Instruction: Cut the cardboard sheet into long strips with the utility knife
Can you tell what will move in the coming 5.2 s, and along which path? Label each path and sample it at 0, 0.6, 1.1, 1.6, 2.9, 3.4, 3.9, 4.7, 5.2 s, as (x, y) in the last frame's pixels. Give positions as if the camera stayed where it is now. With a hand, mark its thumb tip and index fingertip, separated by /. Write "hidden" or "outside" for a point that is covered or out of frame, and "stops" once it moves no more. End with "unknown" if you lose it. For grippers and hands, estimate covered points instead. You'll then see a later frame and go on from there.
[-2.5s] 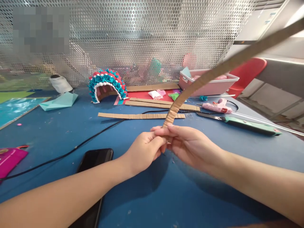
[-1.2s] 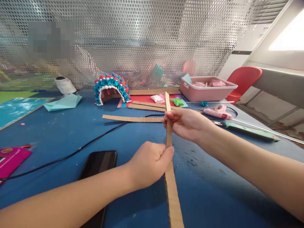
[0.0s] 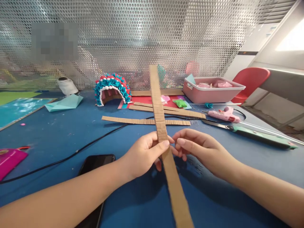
long creased cardboard strip: (164, 144) (181, 146) (173, 150) (162, 132) (171, 149) (177, 144) (176, 155) (180, 172) (179, 168)
left hand: (171, 140)/(171, 143) (183, 148)/(175, 160) (178, 136)/(161, 158) (133, 100)/(128, 112) (167, 132)/(153, 145) (175, 138)/(176, 159) (182, 160)/(171, 178) (182, 180)/(160, 186) (178, 179)/(153, 182)
right hand: (176, 140)/(172, 144) (187, 134)/(177, 142) (177, 152)/(179, 177) (186, 149)/(188, 172) (195, 132)/(182, 139) (182, 139)/(162, 144) (178, 139)/(172, 148) (202, 107)/(205, 103) (214, 89)/(217, 80)

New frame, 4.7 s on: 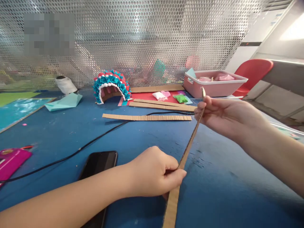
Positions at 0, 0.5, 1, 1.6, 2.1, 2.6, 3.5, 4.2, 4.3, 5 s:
long creased cardboard strip: (181, 166) (180, 162) (163, 145) (180, 150) (179, 145) (185, 129) (187, 133) (174, 166) (161, 172) (159, 180)
left hand: (183, 173)/(162, 180) (179, 172)/(155, 176) (170, 134)/(172, 146) (190, 168)/(187, 155) (176, 147)/(173, 139) (177, 157)/(173, 137) (181, 164)/(174, 147) (176, 131)/(182, 143) (182, 143)/(184, 146) (189, 156)/(182, 159)
right hand: (203, 101)/(205, 96) (214, 82)/(217, 72) (201, 102)/(202, 88) (186, 126)/(183, 132) (181, 130)/(181, 132) (196, 113)/(197, 113) (200, 113)/(199, 110) (188, 135)/(177, 132) (184, 137)/(180, 134) (181, 142)/(188, 150)

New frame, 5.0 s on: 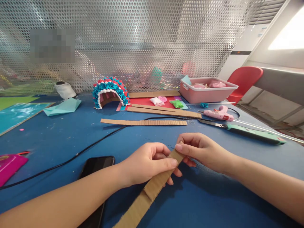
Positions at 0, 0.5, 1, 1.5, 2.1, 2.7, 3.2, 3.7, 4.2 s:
long creased cardboard strip: (154, 185) (150, 192) (145, 192) (140, 182) (135, 192) (172, 181) (165, 176) (165, 173) (166, 169)
green utility knife: (244, 130) (244, 130) (244, 130) (238, 127) (236, 137) (240, 172) (231, 160) (222, 150) (194, 147)
left hand: (182, 160)/(176, 163) (179, 158)/(178, 176) (179, 153)/(177, 174) (159, 142)/(167, 144) (160, 153)/(152, 153) (164, 161)/(167, 147) (161, 159)/(168, 146) (161, 160)/(162, 155) (160, 173)/(169, 156)
right hand: (175, 147)/(183, 155) (177, 145)/(186, 157) (177, 145)/(187, 155) (232, 129)/(229, 124) (228, 136)/(224, 135) (222, 173)/(195, 164) unknown

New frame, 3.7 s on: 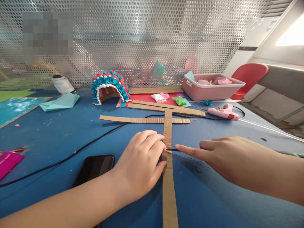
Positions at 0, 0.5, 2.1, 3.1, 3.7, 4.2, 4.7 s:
long creased cardboard strip: (168, 174) (169, 171) (168, 169) (168, 169) (168, 172) (168, 173) (153, 179)
green utility knife: (233, 153) (201, 148) (178, 148) (169, 148) (202, 149) (216, 144) (227, 139)
left hand: (164, 160)/(165, 155) (163, 175)/(172, 156) (154, 184)/(172, 157) (154, 185)/(173, 157) (149, 182)/(172, 155) (146, 166)/(171, 156) (172, 160)/(166, 156)
right hand: (217, 158)/(177, 149) (217, 154)/(173, 147) (219, 149)/(179, 145) (209, 154)/(172, 146) (217, 151)/(173, 148) unknown

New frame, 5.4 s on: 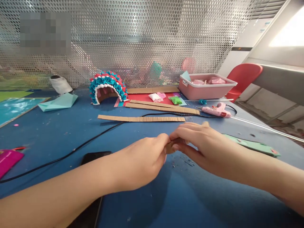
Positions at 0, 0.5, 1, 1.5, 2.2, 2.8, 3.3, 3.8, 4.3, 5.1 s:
long creased cardboard strip: (167, 148) (121, 138) (123, 143) (125, 144) (123, 146) (122, 145) (122, 144) (109, 140) (140, 130) (153, 127)
short cardboard strip: hidden hidden hidden hidden hidden hidden (178, 150) (250, 124) (236, 122) (214, 119)
left hand: (172, 148)/(168, 157) (154, 141)/(158, 147) (157, 143)/(159, 151) (156, 145)/(159, 154) (154, 147)/(161, 151) (156, 148)/(163, 151) (158, 147)/(165, 151) (153, 124)/(162, 120) (119, 97)/(119, 90) (128, 107)/(128, 99)
right hand: (176, 141)/(172, 147) (170, 142)/(169, 147) (170, 146)/(168, 150) (173, 150)/(170, 156) (170, 149)/(169, 154) (171, 151)/(171, 156) (175, 151)/(172, 155) (200, 116)/(201, 122) unknown

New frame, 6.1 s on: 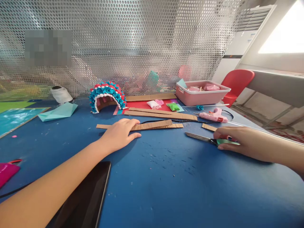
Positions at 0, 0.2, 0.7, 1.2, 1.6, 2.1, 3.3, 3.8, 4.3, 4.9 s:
long creased cardboard strip: (150, 125) (149, 125) (144, 122) (141, 125) (139, 124) stops
green utility knife: (228, 143) (238, 140) (271, 149) stops
long cardboard strip: (154, 115) (154, 115) (152, 115) (151, 115) (162, 124) (155, 155) (160, 160) (166, 153) (165, 154) (166, 158)
left hand: (140, 134)/(139, 125) (135, 129)/(138, 125) (128, 126)/(134, 125) (127, 127)/(132, 125) (147, 129)/(147, 122) (165, 142)/(168, 147) (172, 162)/(159, 175) (171, 154)/(159, 171) (178, 157)/(177, 173) (177, 159)/(172, 180)
right hand: (220, 146)/(219, 142) (230, 143)/(231, 141) (174, 115)/(172, 115) (170, 113)/(167, 114) (179, 121)/(176, 121) (176, 141)/(165, 143) (180, 125)/(179, 132) (210, 102)/(203, 107) (170, 148)/(155, 160) (179, 124)/(176, 126)

